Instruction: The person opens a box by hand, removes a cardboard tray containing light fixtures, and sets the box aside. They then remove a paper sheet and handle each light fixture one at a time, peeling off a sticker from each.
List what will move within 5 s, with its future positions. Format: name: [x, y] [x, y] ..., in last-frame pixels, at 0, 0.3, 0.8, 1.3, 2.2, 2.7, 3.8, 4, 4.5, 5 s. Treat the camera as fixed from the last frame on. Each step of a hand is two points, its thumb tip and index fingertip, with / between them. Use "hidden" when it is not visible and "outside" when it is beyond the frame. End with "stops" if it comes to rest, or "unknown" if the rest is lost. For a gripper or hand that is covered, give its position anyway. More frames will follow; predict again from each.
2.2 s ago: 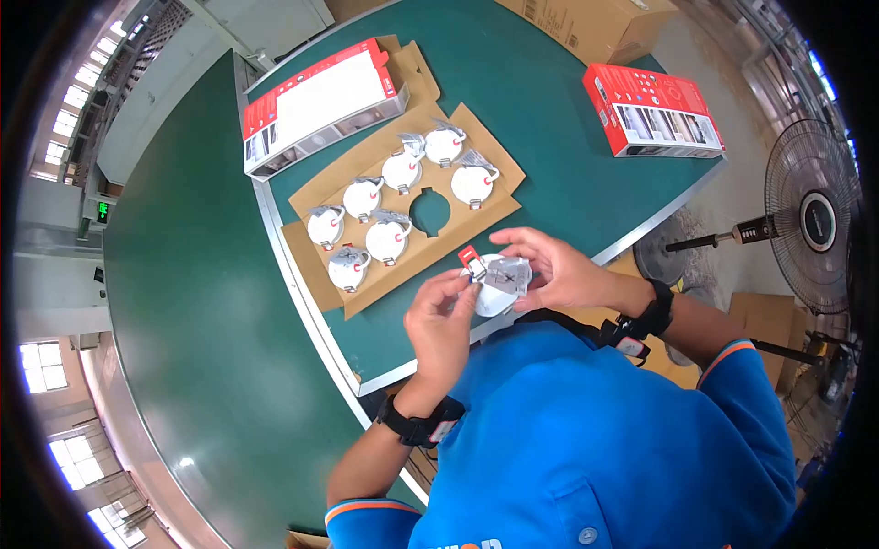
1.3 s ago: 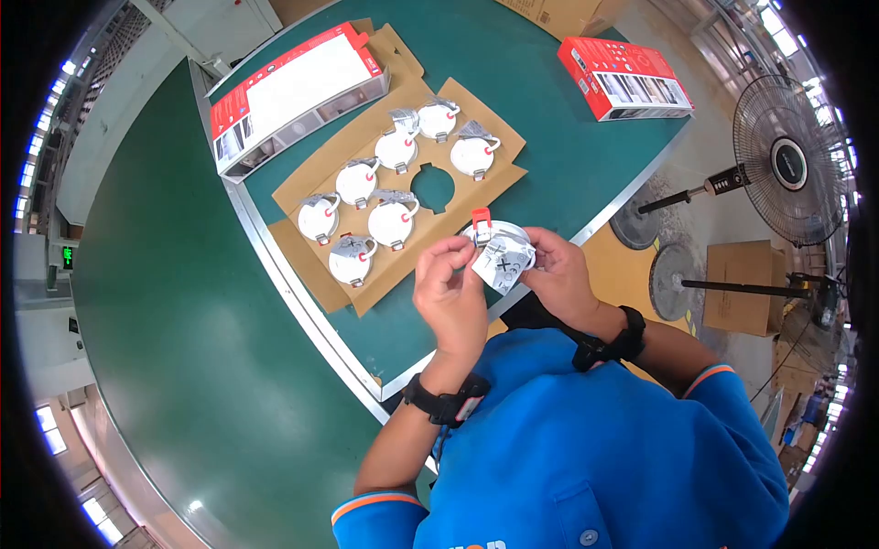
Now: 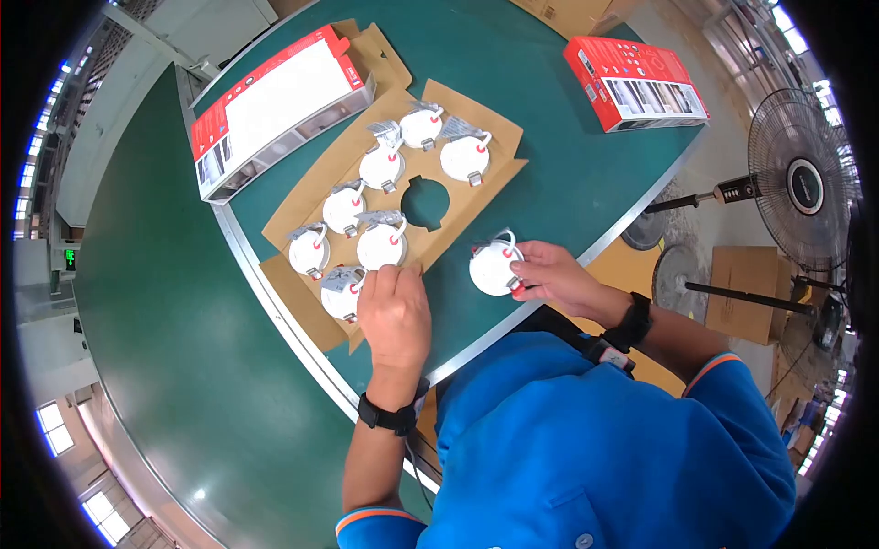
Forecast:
round white light fixture with red clips: [496, 268] [467, 250] [428, 203] [432, 206] [422, 208] [425, 208] [420, 210] stops
left hand: [414, 278]/[415, 270] [415, 269]/[414, 257] [418, 273]/[417, 261] [422, 278]/[421, 268] [416, 279]/[417, 269] [414, 278]/[413, 268] [405, 282]/[407, 271] [403, 284]/[405, 271] [406, 289]/[404, 285] [399, 284]/[399, 275]
right hand: [512, 264]/[503, 258] [477, 248]/[476, 241] [437, 212]/[440, 206] [455, 211]/[448, 201] [480, 213]/[482, 214] [453, 194]/[459, 193] [441, 209]/[455, 200] [440, 209]/[453, 203] stops

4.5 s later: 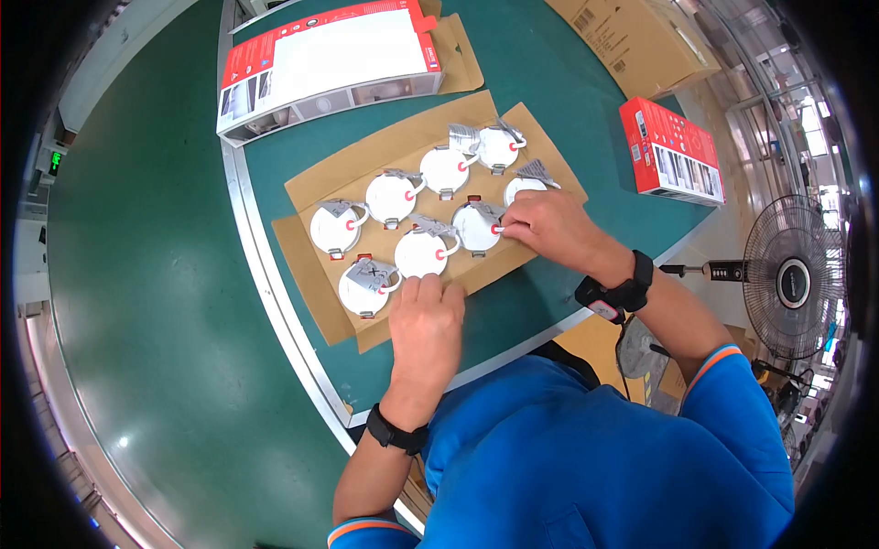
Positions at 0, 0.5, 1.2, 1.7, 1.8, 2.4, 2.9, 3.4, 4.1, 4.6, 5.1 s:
left hand: [451, 306]/[451, 302] [442, 299]/[445, 289] [456, 293]/[461, 267] [471, 282]/[471, 264] [472, 281]/[470, 266] [465, 281]/[463, 269] [465, 284]/[464, 266] [461, 290]/[460, 270] [458, 290]/[460, 270] [457, 290]/[457, 274] [458, 293]/[460, 265]
right hand: [504, 232]/[513, 228] [502, 235]/[513, 232] [515, 223]/[515, 218] [488, 202]/[478, 202] [481, 203]/[473, 202] [480, 198]/[469, 198] [515, 240]/[511, 237] [514, 240]/[515, 238] [512, 240]/[513, 240] [513, 245]/[517, 243] [519, 240]/[518, 238]

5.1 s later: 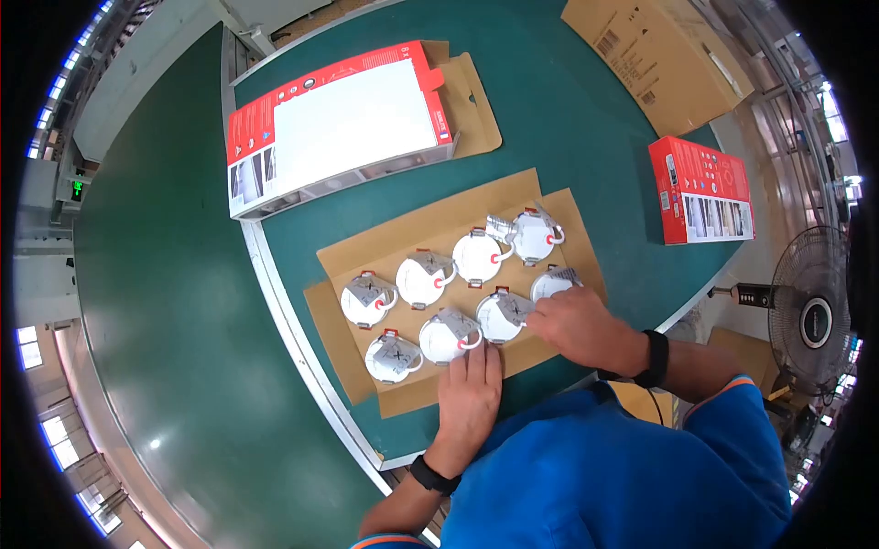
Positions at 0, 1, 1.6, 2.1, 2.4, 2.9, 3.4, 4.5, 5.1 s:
round white light fixture with red clips: [501, 316] [502, 315] [502, 319] [503, 318] [503, 318] [504, 317] [504, 317] [504, 317] [612, 257]
cardboard tray of light fixtures: [463, 296] [463, 296] [463, 296] [463, 296] [463, 296] [463, 296] [463, 296] [463, 296] [582, 283]
left hand: [487, 373]/[489, 349] [488, 371]/[493, 346] [489, 372]/[490, 347] [488, 367]/[490, 346] [487, 365]/[488, 346] [491, 374]/[491, 350] [491, 381]/[497, 352] [363, 392]/[342, 375] [527, 442]/[526, 424]
right hand: [544, 329]/[543, 327] [514, 296]/[508, 293] [507, 291]/[509, 292] [504, 294]/[506, 290] [510, 288]/[511, 280] [549, 272]/[535, 263] [534, 302]/[506, 289] [618, 329]/[615, 311] [636, 334]/[632, 311]

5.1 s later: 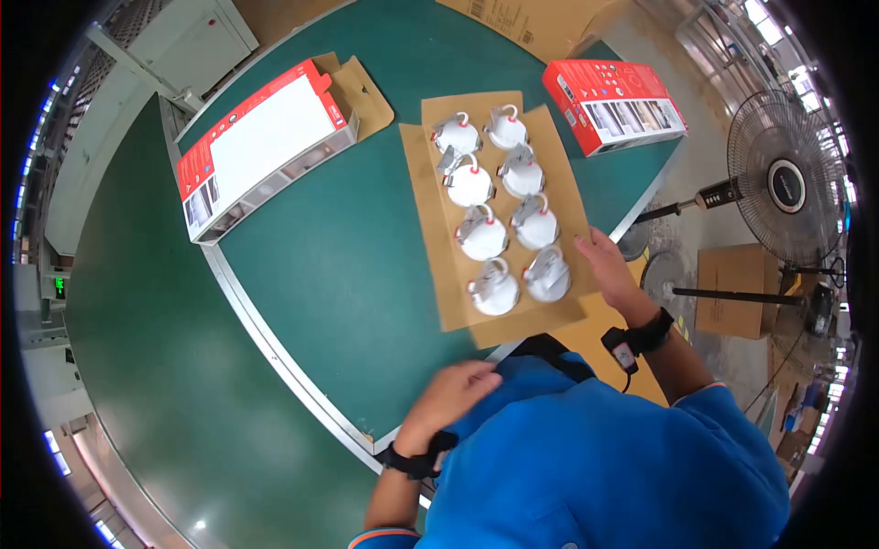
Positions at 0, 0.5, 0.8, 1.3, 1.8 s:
left hand: [495, 380]/[493, 365] [456, 363]/[451, 347] [456, 364]/[451, 345] [467, 320]/[460, 301] [474, 315]/[471, 308]
right hand: [576, 240]/[567, 223] [591, 250]/[602, 222] [587, 260]/[597, 231] [581, 251]/[571, 235] [580, 241]/[567, 230]

